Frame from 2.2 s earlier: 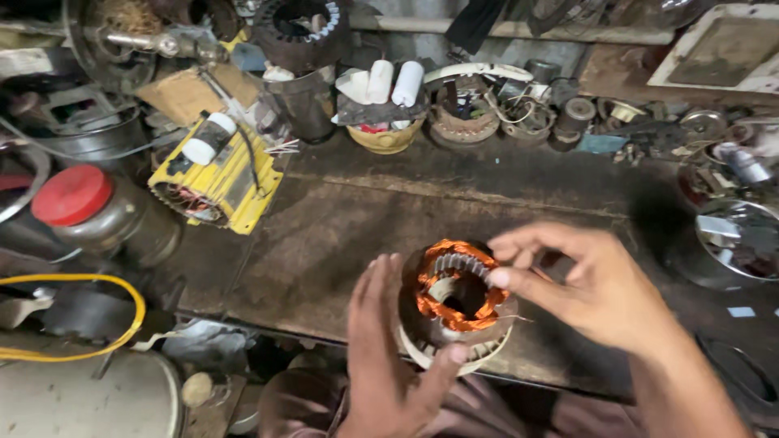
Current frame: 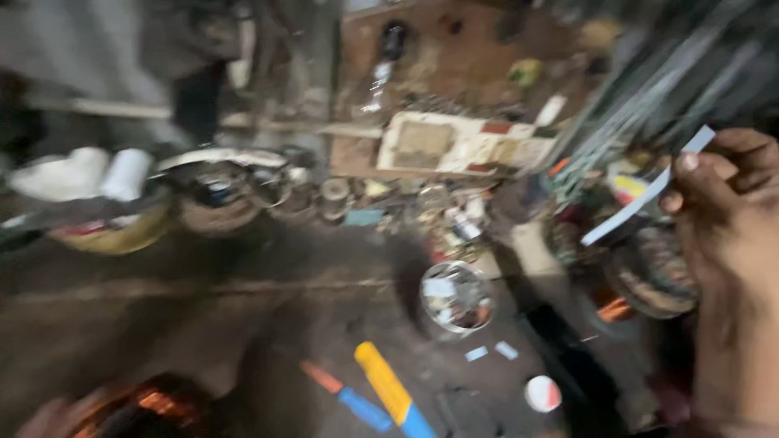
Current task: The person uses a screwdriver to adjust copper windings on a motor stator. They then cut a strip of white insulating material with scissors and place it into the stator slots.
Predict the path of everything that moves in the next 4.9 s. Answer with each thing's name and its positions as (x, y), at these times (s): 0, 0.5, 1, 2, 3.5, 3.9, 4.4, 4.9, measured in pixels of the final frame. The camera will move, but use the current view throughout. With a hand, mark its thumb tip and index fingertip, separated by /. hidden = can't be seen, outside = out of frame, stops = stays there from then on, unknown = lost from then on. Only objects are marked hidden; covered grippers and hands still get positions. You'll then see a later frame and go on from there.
motor stator with copper windings: (144, 414) (144, 414) (144, 414) outside outside outside outside outside
white insulating strip: (649, 192) (284, 418) outside (136, 303) (150, 295) (146, 294) (86, 338) (57, 423)
left hand: (214, 422)/(63, 375) outside outside outside outside outside outside outside
right hand: (684, 170)/(714, 150) (315, 383)/(307, 347) outside (157, 379)/(145, 368) (177, 357)/(168, 353) (182, 357)/(170, 351) (170, 367)/(159, 360) (126, 394)/(118, 392)

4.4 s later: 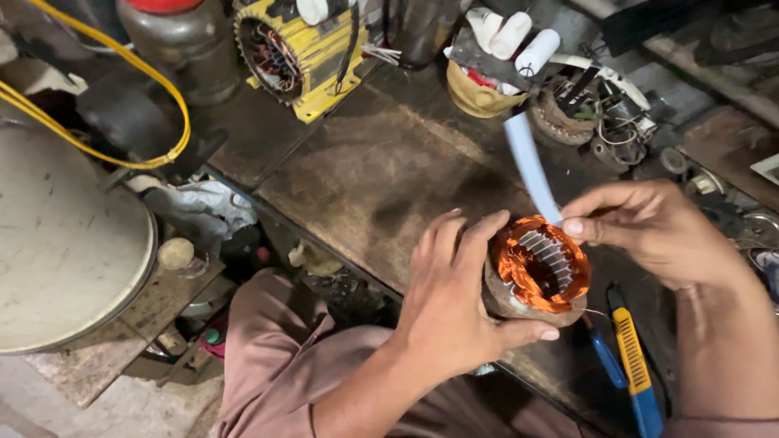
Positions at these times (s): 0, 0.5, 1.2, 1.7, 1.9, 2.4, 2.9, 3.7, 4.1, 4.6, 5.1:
white insulating strip: (531, 168) (502, 212) (544, 220) (544, 220) (545, 218) (532, 215) (534, 219) (555, 225) (555, 222) (544, 206) (540, 206)
left hand: (545, 339)/(497, 218) (625, 273)/(572, 185) (530, 220)/(525, 216) (528, 219)/(518, 216) (529, 227)/(519, 220) (532, 224)/(522, 214) (525, 230)/(519, 215) (547, 232)/(535, 214) (546, 227)/(536, 212) (540, 219)/(536, 210) (528, 212)/(524, 210)
right hand: (577, 230)/(567, 219) (565, 228)/(548, 221) (566, 224)/(553, 221) (567, 224)/(551, 219) (570, 226)/(554, 218) (573, 229)/(552, 217) (570, 228)/(550, 219) (577, 236)/(554, 231) (569, 221)/(554, 215) (557, 209)/(550, 209) (554, 206)/(550, 206)

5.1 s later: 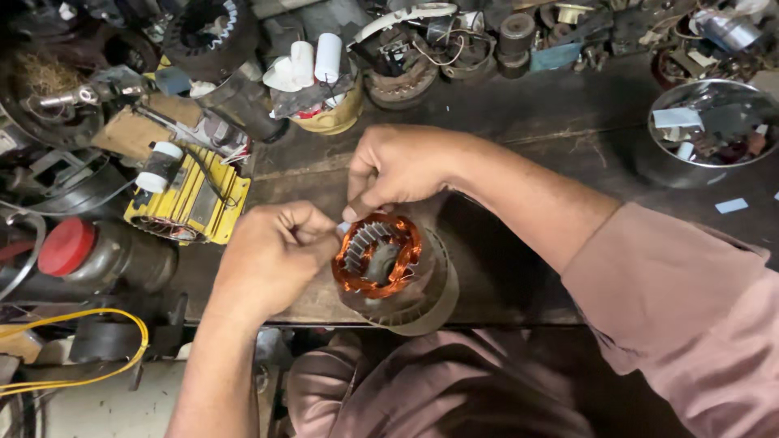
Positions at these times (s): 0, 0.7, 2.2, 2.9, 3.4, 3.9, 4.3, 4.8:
white insulating strip: (344, 227) (347, 226) (376, 225) (409, 241) (405, 246) (446, 260) (568, 260) (671, 298)
left hand: (334, 244)/(333, 244) (335, 240)/(336, 237) (365, 199)/(377, 186) (393, 219)/(397, 193) (394, 222)/(402, 195) (434, 234)/(438, 207) (537, 243)/(540, 225) (615, 300)/(616, 307)
right hand: (353, 220)/(363, 214) (358, 218)/(368, 213) (378, 188)/(374, 176) (398, 192)/(402, 185) (408, 197)/(408, 191) (445, 212)/(442, 195) (594, 266)/(598, 249) (708, 303)/(707, 286)

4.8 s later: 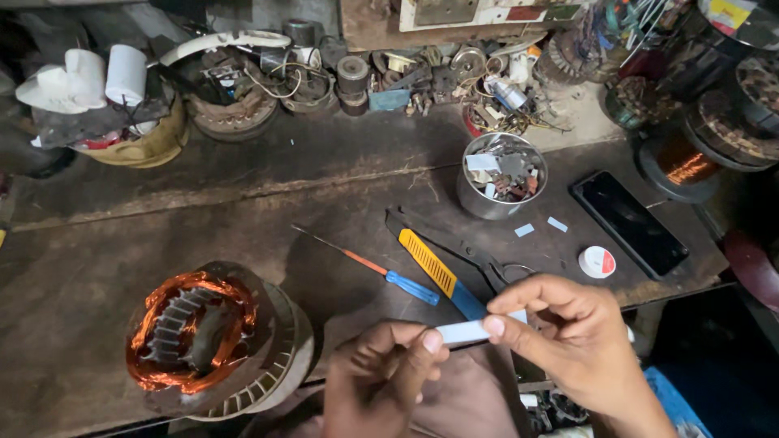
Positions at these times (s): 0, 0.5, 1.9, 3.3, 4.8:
white insulating strip: (475, 328) (456, 322) (419, 276) (449, 287) (442, 350)
large black scissors: (475, 258) (475, 258) (513, 353) (485, 358) (542, 309)
left hand: (435, 338)/(437, 343) (417, 331)/(421, 341) (407, 285)/(418, 281) (445, 295)/(452, 293) (422, 338)/(435, 336)
right hand: (498, 328)/(496, 314) (470, 319)/(469, 306) (505, 415)/(505, 404) outside (465, 375)/(493, 376)

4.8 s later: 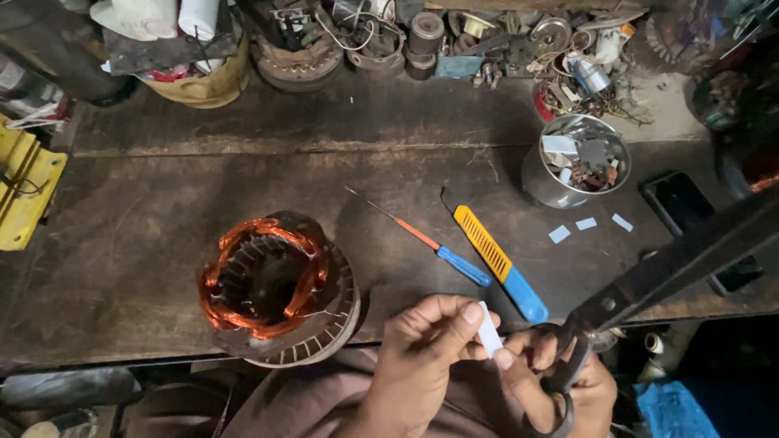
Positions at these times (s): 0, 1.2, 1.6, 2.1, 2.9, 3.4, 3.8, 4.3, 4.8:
white insulating strip: (488, 330) (469, 356) (463, 354) (457, 357) (475, 326) (454, 284) stops
large black scissors: (611, 304) (525, 346) (522, 347) (520, 354) (567, 286) (505, 349) (497, 343) (496, 340) (491, 340)
left hand: (474, 315)/(485, 315) (470, 326)/(468, 330) (464, 324)/(464, 326) (462, 328)/(461, 331) (467, 330)/(472, 324) (457, 300)/(466, 297) (465, 299)/(475, 296) stops
right hand: (505, 358)/(537, 364) (501, 398)/(499, 401) (508, 410)/(503, 403) (525, 409)/(523, 412) (492, 352)/(514, 355) (494, 390)/(484, 406) (485, 433)/(478, 409) (487, 436)/(478, 402) (480, 436)/(473, 399)

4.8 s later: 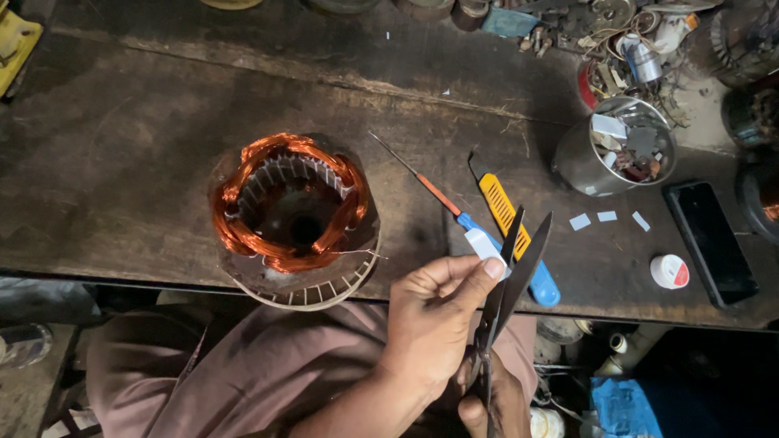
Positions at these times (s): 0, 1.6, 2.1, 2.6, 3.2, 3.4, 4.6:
white insulating strip: (486, 251) (505, 315) (488, 292) (471, 271) (507, 269) (506, 270) (515, 275)
large black scissors: (493, 316) (586, 297) hidden hidden (496, 322) stops
left hand: (492, 267)/(499, 268) (521, 335)/(516, 327) unknown
right hand: (471, 407)/(461, 370) (503, 368)/(509, 340) unknown

